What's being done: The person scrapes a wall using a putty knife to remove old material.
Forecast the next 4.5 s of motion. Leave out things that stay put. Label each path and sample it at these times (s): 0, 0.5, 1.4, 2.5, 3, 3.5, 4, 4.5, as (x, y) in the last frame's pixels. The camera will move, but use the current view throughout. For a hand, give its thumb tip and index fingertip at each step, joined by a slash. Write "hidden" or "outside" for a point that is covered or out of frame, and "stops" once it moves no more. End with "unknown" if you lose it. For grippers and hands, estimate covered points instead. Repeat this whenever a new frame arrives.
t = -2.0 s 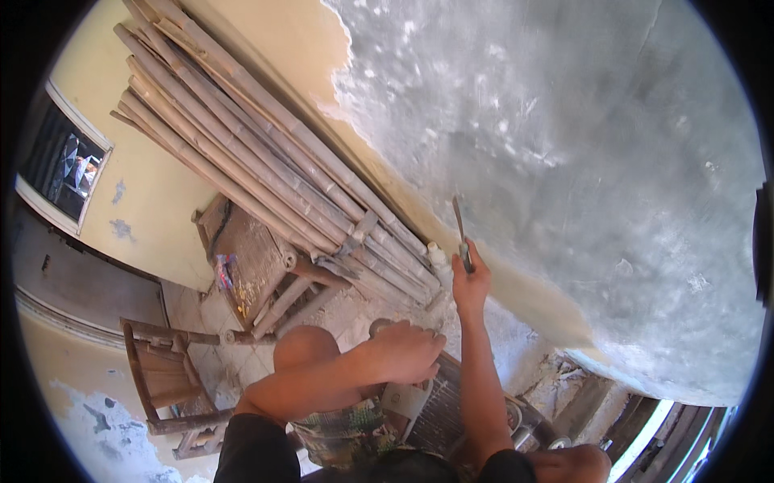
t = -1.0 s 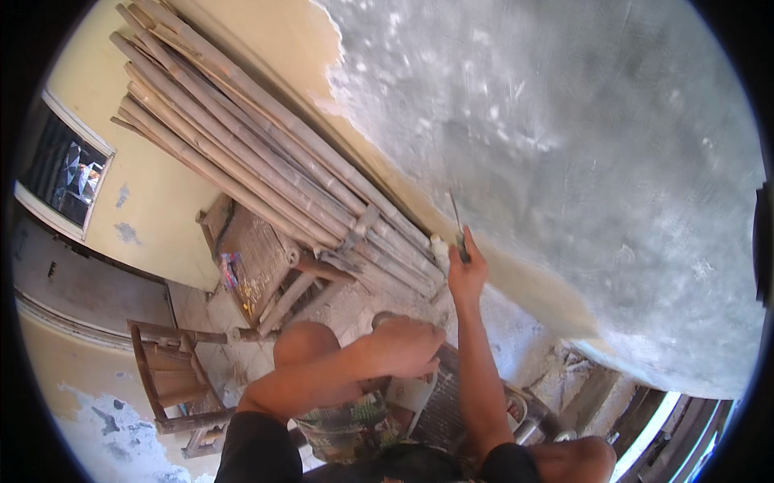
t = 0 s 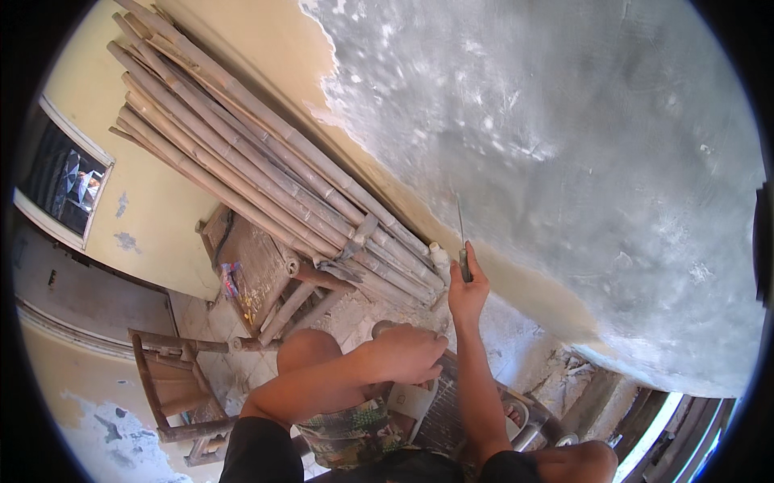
putty knife with green handle: (462, 243) (460, 241) (462, 243) (457, 234) (455, 229) (451, 227) (448, 227) (487, 250)
right hand: (453, 257)/(465, 236) (452, 256)/(463, 240) (451, 256)/(458, 244) (452, 250)/(462, 237) (453, 250)/(462, 238) (448, 249)/(459, 235) (453, 250)/(463, 236) (483, 269)/(488, 255)

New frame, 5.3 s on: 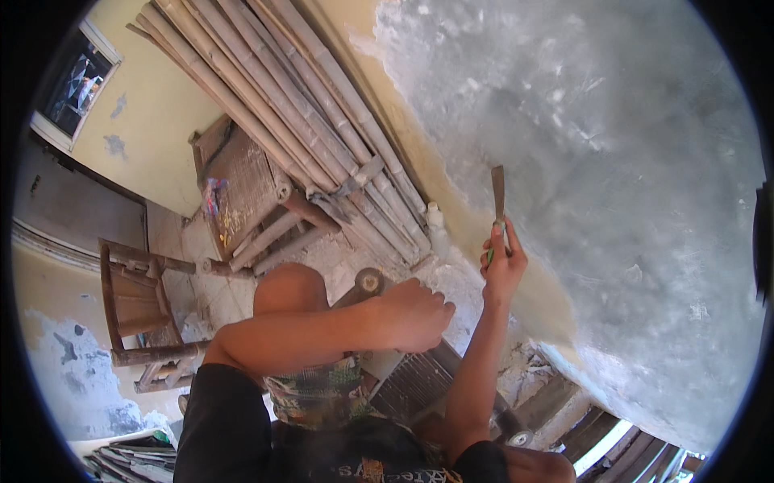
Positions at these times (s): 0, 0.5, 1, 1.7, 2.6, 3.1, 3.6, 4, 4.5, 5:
putty knife with green handle: (499, 214) (500, 211) (507, 213) (502, 206) (483, 199) (484, 202) (487, 206) (484, 199) (485, 202) (488, 209)
left hand: (430, 334)/(429, 316) (429, 335)/(428, 312) (430, 338)/(428, 318) (433, 353)/(436, 336) (423, 353)/(428, 337) (417, 357)/(429, 336) (414, 350)/(419, 337) (416, 349)/(422, 335) stops
right hand: (496, 229)/(502, 220) (500, 227)/(507, 218) (505, 227)/(512, 218) (502, 221)/(510, 213) (481, 208)/(492, 202) stops

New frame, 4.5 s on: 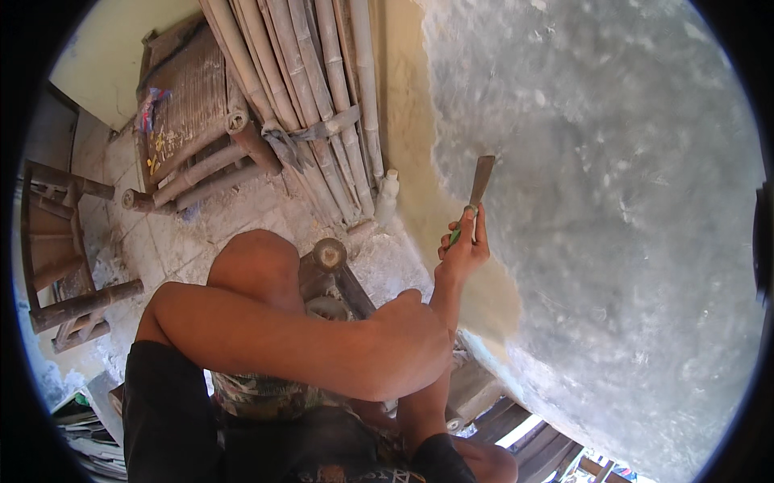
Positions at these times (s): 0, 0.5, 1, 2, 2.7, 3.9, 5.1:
putty knife with green handle: (474, 200) (476, 209) (476, 205) (480, 206) (477, 201) (410, 269) (524, 370)
left hand: (405, 359)/(409, 343) (406, 359)/(413, 340) (408, 355)/(409, 340) (419, 354)/(418, 338) (420, 354)/(417, 339) (413, 359)/(413, 336) (391, 366)/(399, 341)
right hand: (469, 213)/(477, 205) (467, 212)/(476, 206) (473, 213)/(477, 206) (480, 208)/(482, 204) (480, 207)/(480, 202) (412, 297)/(415, 280) (526, 388)/(532, 378)

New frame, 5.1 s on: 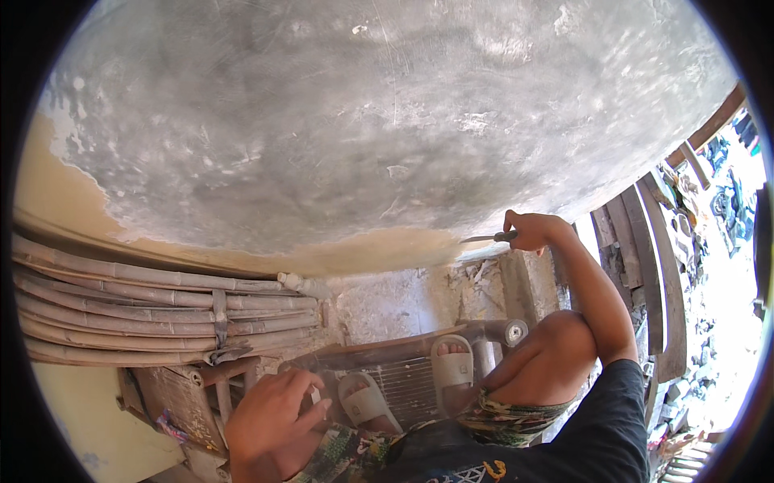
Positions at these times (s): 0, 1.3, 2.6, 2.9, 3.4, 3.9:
putty knife with green handle: (491, 238) (475, 229) (473, 232) stops
left hand: (326, 406)/(313, 389) (306, 392)/(295, 375) (308, 396)/(298, 378) (309, 394)/(296, 377) (308, 399)/(296, 382) (314, 400)/(302, 383)
right hand: (510, 244)/(508, 229) (494, 238)/(481, 226) (491, 248)/(479, 232) stops

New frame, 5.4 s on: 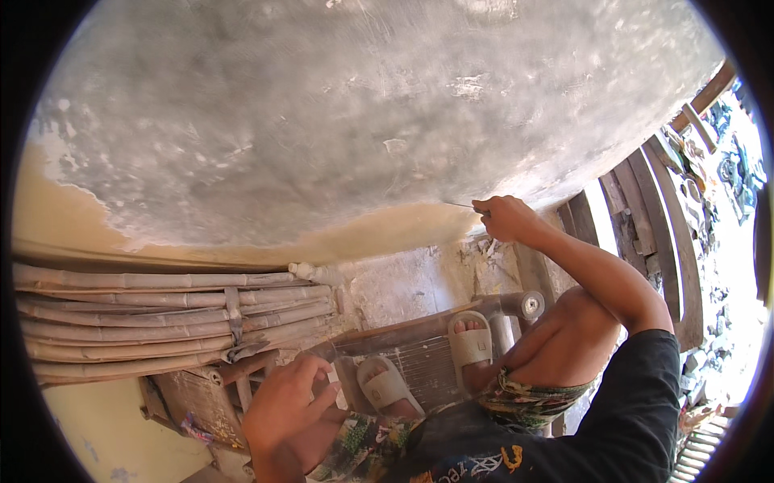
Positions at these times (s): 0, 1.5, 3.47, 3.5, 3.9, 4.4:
putty knife with green handle: (470, 208) (468, 209) (463, 218) (463, 218) (456, 212) (451, 213)
right hand: (491, 219)/(478, 205) (486, 223)/(477, 211) (469, 228)/(468, 224) (467, 227)/(466, 224) (459, 221)/(452, 218) (454, 222)/(448, 218)

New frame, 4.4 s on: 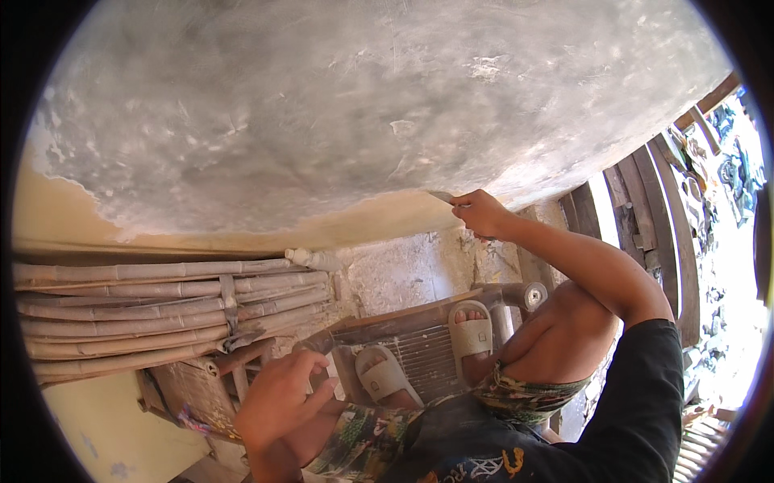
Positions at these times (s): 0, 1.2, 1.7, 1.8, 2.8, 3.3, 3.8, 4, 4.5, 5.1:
putty knife with green handle: (455, 202) (455, 201) (452, 200) (451, 199) (447, 198) (450, 199) (445, 200) (439, 200) (435, 198) (430, 202)
right hand: (458, 211)/(451, 206) (459, 210)/(450, 206) (457, 207)/(448, 204) (456, 207)/(447, 203) (454, 209)/(450, 204) (457, 208)/(453, 205) (450, 209)/(447, 205) (446, 209)/(442, 204) (442, 209)/(438, 206) (433, 208)/(429, 206)

